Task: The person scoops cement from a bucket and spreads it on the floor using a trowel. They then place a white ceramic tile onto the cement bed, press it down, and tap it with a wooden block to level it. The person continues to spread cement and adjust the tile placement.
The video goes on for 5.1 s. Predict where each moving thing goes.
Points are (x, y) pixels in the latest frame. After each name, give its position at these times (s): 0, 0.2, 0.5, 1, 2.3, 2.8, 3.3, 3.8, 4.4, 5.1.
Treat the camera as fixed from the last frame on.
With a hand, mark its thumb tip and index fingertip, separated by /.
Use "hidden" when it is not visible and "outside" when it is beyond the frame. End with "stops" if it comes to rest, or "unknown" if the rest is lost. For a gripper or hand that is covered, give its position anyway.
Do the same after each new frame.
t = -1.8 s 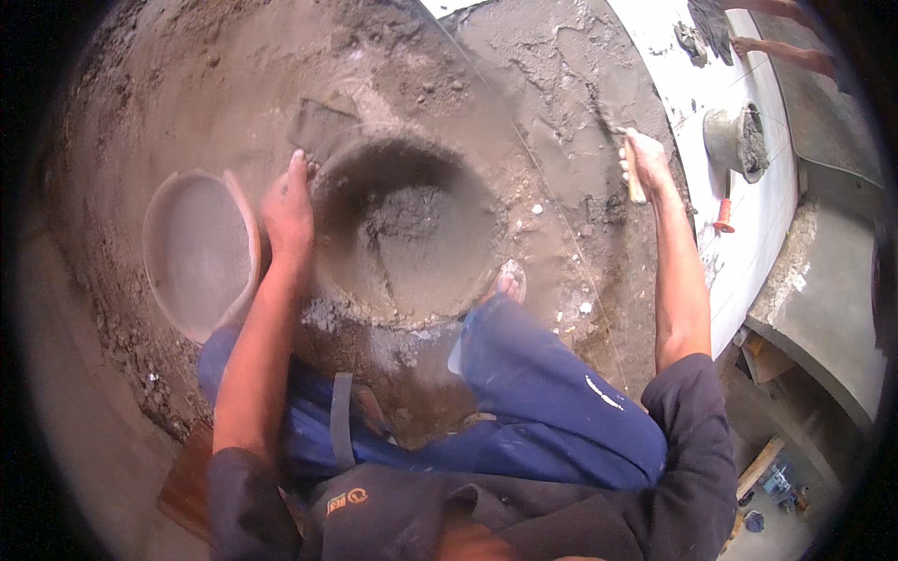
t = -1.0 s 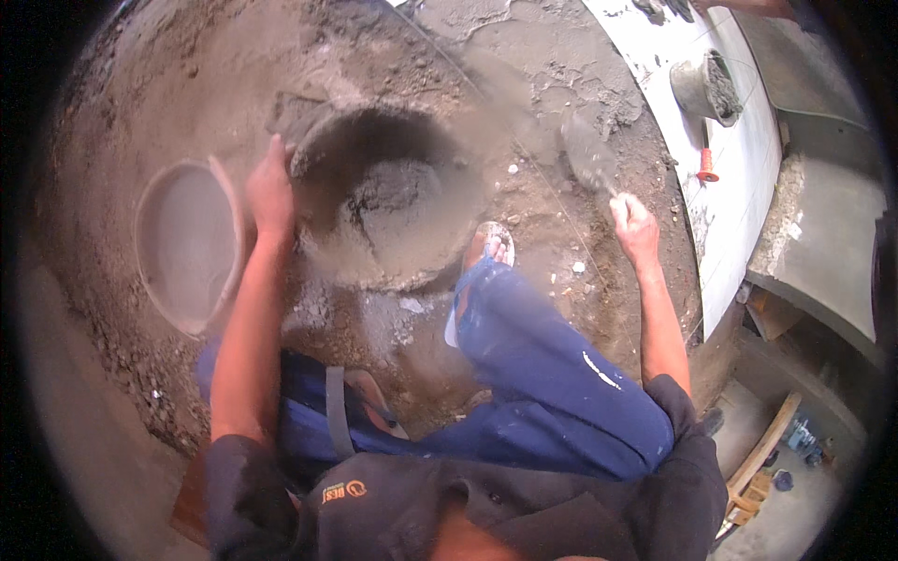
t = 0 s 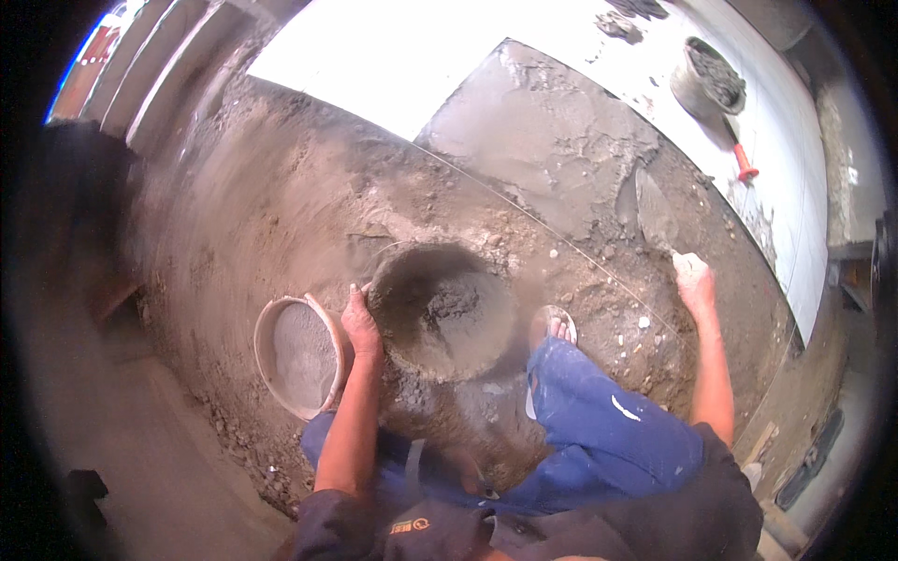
steel trowel with wooden handle: (659, 222) (599, 157) (553, 102) (611, 183) (351, 317) (323, 345) (378, 310) (604, 197) (511, 107) (494, 119)
dark bucket of wet cement: (442, 311) (443, 316) (451, 339) (471, 322) (354, 503) stops
left hand: (351, 284)/(371, 283) (347, 289)/(366, 289) (354, 298)/(368, 297) (368, 305)/(366, 304) (345, 541)/(365, 539) (347, 546)/(360, 547) outside (469, 549)/(403, 533) (468, 523)/(410, 508) unknown
right hand: (679, 256)/(679, 262) (614, 161)/(619, 182) (555, 93)/(566, 110) (633, 238)/(643, 231) (391, 351)/(406, 333) (332, 362)/(347, 353) (446, 384)/(454, 366) (638, 243)/(637, 249) (537, 126)/(544, 141) (520, 130)/(531, 144)

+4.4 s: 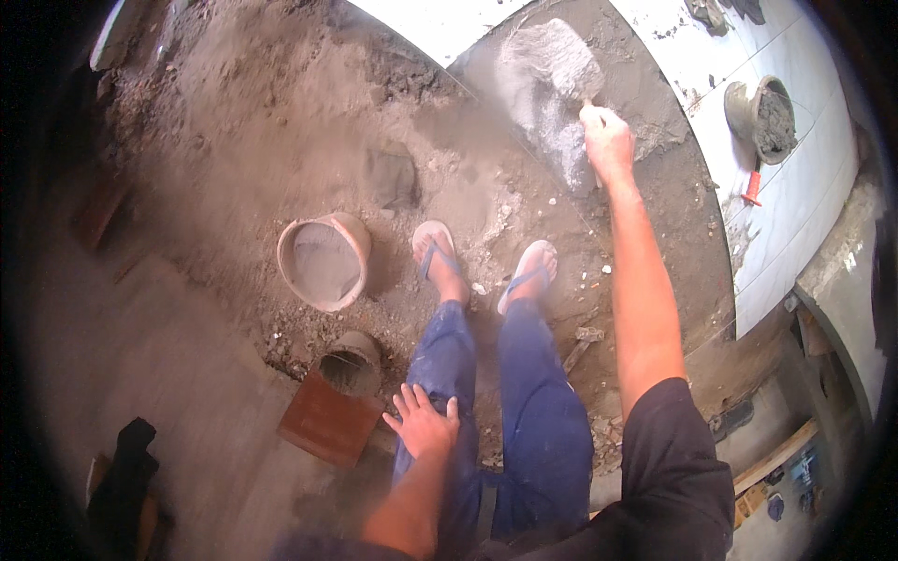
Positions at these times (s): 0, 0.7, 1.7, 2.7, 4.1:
steel trowel with wooden handle: (568, 73) (546, 79) (631, 44) (660, 204) (719, 237)
right hand: (587, 109)/(586, 116) (569, 108)/(573, 115) (638, 67)/(641, 82) (659, 241)/(655, 239) (659, 238)/(660, 251)

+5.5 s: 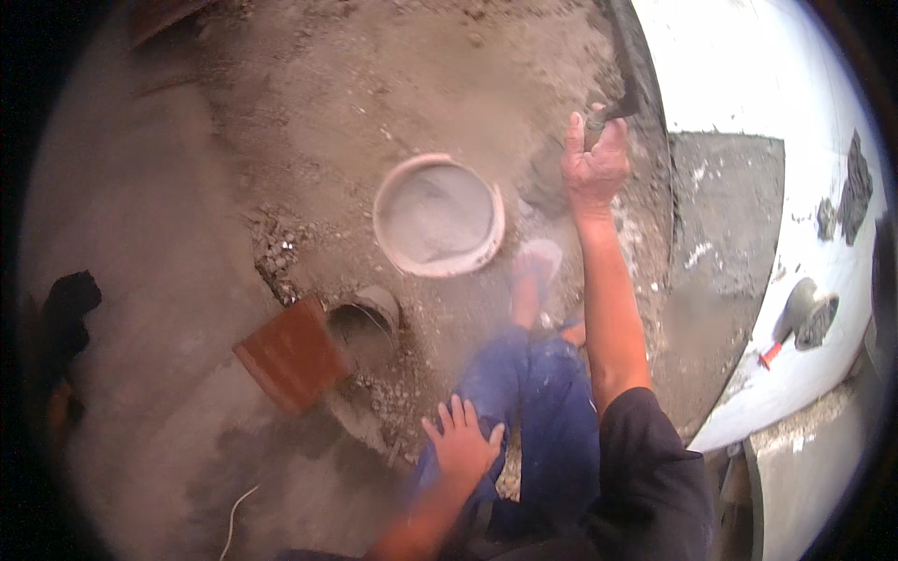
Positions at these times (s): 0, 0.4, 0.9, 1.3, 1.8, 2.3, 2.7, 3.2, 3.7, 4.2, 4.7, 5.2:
steel trowel with wooden handle: (623, 87) (593, 159) (610, 423) hidden hidden hidden hidden hidden hidden hidden hidden hidden
white ceramic tile with red-brown back: (292, 356) (292, 356) (292, 356) (292, 356) (292, 356) (292, 356) (292, 356) (292, 356) (292, 356) (303, 343) (323, 338) (352, 352)
left hand: (499, 429)/(464, 403) (510, 426)/(470, 399) (468, 418)/(430, 396) (400, 439)/(379, 418) (414, 476)/(398, 455) (428, 500)/(425, 485) (433, 521)/(431, 509) (353, 482)/(355, 470) (483, 524)/(493, 524) (480, 529)/(492, 530) (462, 531)/(476, 530) (442, 509)/(455, 508)
right hand: (571, 117)/(595, 115) (575, 213)/(593, 205) (606, 448)/(612, 441) (621, 481)/(618, 478) (674, 527)/(683, 509) unknown

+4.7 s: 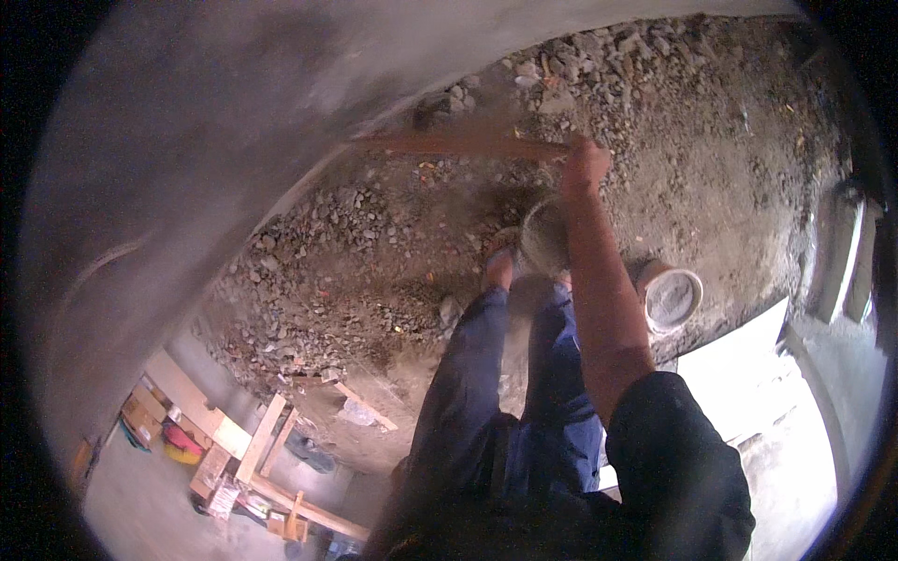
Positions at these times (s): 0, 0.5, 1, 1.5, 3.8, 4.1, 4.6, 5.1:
white ceramic tile with red-brown back: (463, 146) (447, 185) (516, 273) (546, 383) (639, 370) (638, 369) (635, 370) (634, 375)
left hand: (398, 457)/(400, 458) (372, 421)/(371, 420) (307, 349)/(302, 338) (535, 319)/(514, 328) (679, 369)/(676, 358) (678, 370)/(676, 358) (678, 372)/(676, 360) (669, 382)/(680, 376)
right hand: (567, 134)/(566, 136) (470, 197)/(464, 197) (530, 389)/(526, 378) (572, 506)/(564, 488) (612, 406)/(610, 403) stops

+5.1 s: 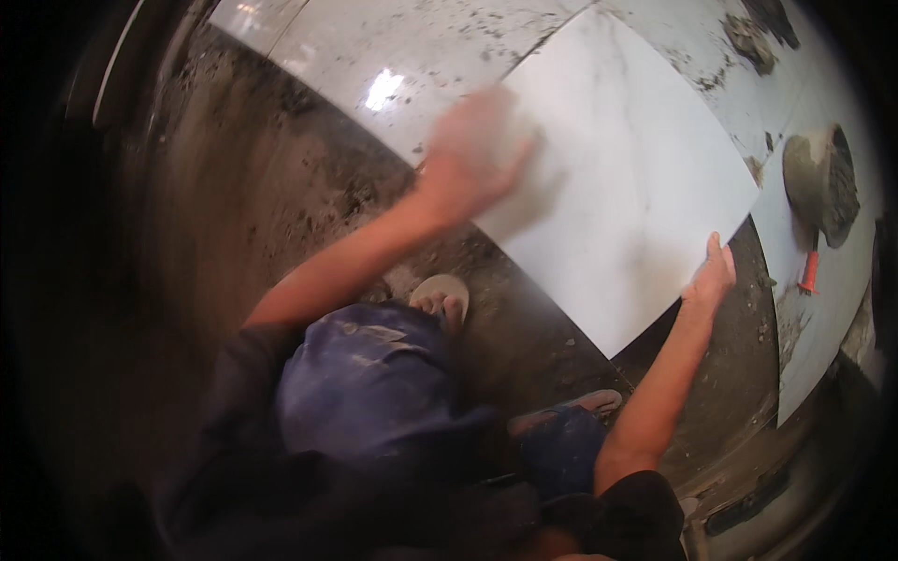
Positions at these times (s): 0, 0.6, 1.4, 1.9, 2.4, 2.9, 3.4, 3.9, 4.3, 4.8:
white ceramic tile with red-brown back: (613, 182) (615, 185) (597, 179) (600, 186) (582, 178) (597, 143) stops
wooden-handled hammer: hidden hidden hidden hidden hidden hidden hidden hidden (665, 542) (843, 347)
left hand: (535, 144)/(505, 94) (547, 245)/(532, 164) (533, 213)/(517, 150) (615, 83)/(575, 20) (607, 80)/(563, 15) (580, 44)/outside (574, 37)/outside (579, 70)/(522, 23) (515, 78)/(478, 36) unknown
right hand: (713, 233)/(710, 231) (711, 235)/(709, 237) (703, 237)/(698, 236) (690, 242)/(695, 258) (681, 132)/(721, 131) (711, 433)/(725, 421) (592, 472)/(601, 486) (608, 466)/(602, 468) outside (850, 362)/(856, 328)

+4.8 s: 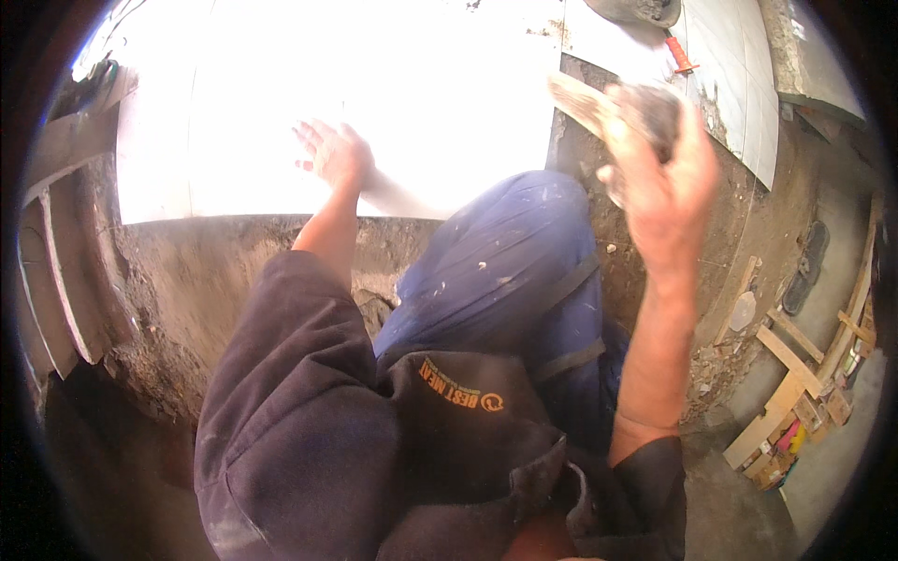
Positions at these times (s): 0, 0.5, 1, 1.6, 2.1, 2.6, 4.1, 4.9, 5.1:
wooden-handled hammer: (615, 115) hidden hidden (473, 132) (466, 124) hidden (520, 21) outside outside
right hand: (623, 119)/(627, 92) (466, 137)/(487, 120) (466, 147)/(484, 132) (443, 136)/(468, 117) (445, 132)/(470, 107) (476, 100)/(486, 92) (514, 5)/(525, 3) outside outside

